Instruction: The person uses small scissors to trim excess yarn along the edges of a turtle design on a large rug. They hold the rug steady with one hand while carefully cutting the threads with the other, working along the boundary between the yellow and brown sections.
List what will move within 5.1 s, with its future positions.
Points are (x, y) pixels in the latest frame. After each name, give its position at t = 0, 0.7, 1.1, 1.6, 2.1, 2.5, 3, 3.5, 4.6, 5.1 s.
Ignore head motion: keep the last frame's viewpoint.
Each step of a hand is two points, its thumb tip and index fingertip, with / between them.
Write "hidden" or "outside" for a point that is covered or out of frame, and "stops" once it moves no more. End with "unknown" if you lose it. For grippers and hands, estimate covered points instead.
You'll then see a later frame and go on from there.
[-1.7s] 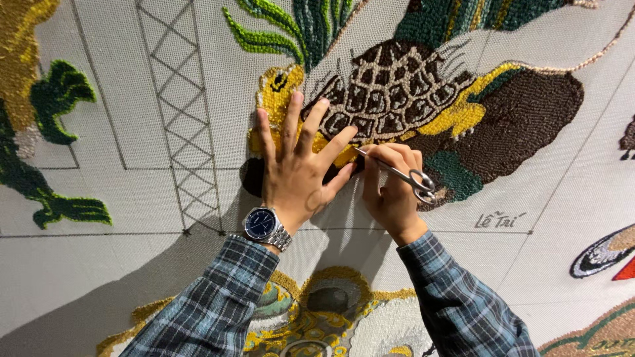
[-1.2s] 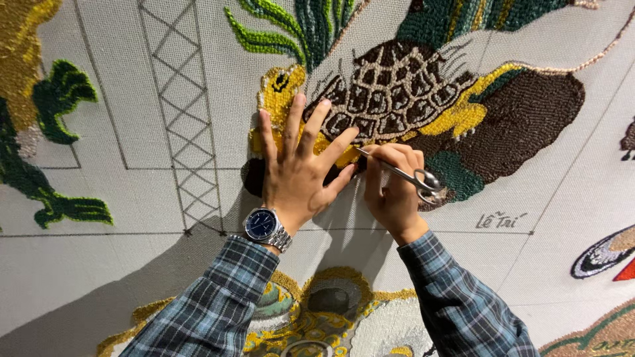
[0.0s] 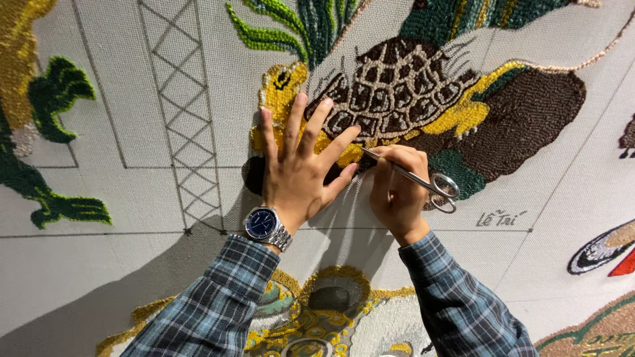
small silver scissors: (412, 177) (399, 175) (399, 174) (401, 175) (406, 176) stops

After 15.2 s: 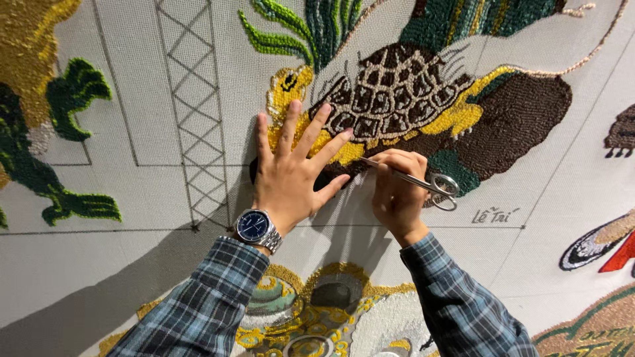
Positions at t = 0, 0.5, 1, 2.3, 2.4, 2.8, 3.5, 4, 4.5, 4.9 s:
small silver scissors: (410, 178) (406, 180) (397, 176) (419, 168) (413, 170) (406, 172) stops
left hand: (347, 177)/(349, 130) (348, 176)/(348, 131) (350, 175)/(346, 130) (367, 162)/(350, 129) (369, 163)/(351, 128) (361, 162)/(351, 128) (356, 167)/(354, 127) stops
right hand: (378, 161)/(378, 160) (375, 162)/(375, 161) (370, 160)/(370, 158) (392, 166)/(393, 152) (388, 167)/(386, 154) (378, 164)/(376, 153) (374, 162)/(376, 156) (376, 162)/(376, 155) (376, 162)/(375, 156) (372, 162)/(371, 154)

